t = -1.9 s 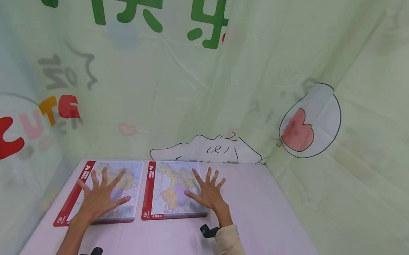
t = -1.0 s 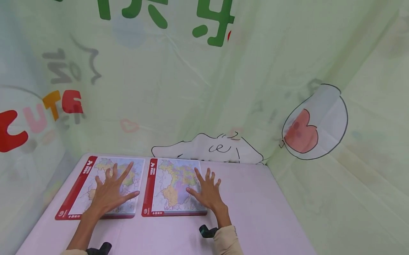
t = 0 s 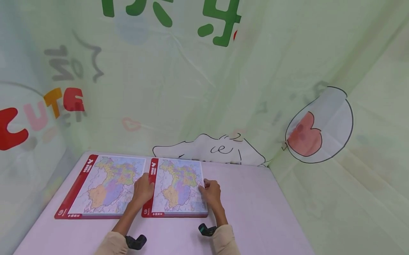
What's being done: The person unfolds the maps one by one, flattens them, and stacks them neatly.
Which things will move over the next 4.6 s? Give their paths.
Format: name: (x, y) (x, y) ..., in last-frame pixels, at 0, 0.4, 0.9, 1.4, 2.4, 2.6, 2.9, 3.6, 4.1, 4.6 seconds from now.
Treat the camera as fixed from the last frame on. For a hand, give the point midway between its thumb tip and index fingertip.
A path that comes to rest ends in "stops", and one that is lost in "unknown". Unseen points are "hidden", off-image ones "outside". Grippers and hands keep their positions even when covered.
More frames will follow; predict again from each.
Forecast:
folding map with red border: (176, 187) (177, 186) (177, 186) (176, 182) (172, 178) (171, 178) (167, 180) (169, 182) (170, 185) (170, 186)
left hand: (162, 179) (160, 178) (159, 177) (150, 174) (126, 169) (120, 169) (113, 170) (106, 170) stops
right hand: (211, 182) (213, 182) (214, 180) (219, 177) (231, 174) (235, 175) (240, 175) (253, 181) (259, 182) (259, 185)

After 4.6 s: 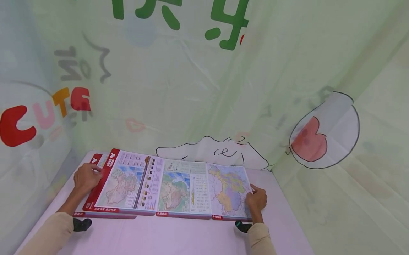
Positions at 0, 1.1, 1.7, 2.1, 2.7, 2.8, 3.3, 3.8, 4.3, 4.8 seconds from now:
folding map with red border: (95, 160) (95, 160) (85, 176) (83, 178) (82, 211) (84, 213) (89, 217) (87, 218) (88, 217) (87, 222)
left hand: (111, 172) (99, 173) (98, 182) (99, 184) (96, 193) (96, 195) (93, 201) (84, 197) (81, 198) (80, 202)
right hand: (262, 189) (262, 181) (173, 184) (162, 196) unknown

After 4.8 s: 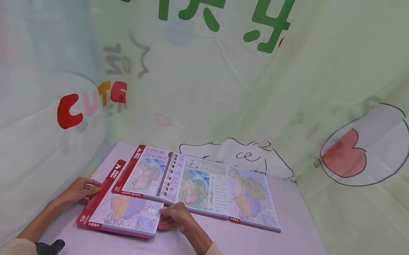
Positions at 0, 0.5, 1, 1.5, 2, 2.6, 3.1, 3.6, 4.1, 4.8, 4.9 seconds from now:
folding map with red border: (125, 204) (125, 205) (129, 203) (128, 210) (151, 196) (183, 178) (188, 178) stops
left hand: (111, 186) (108, 188) (108, 190) (101, 195) (124, 180) (163, 168) (172, 170) stops
right hand: (168, 213) (175, 208) (181, 208) (185, 215) (204, 201) (222, 184) (224, 185) (224, 187) (224, 184) stops

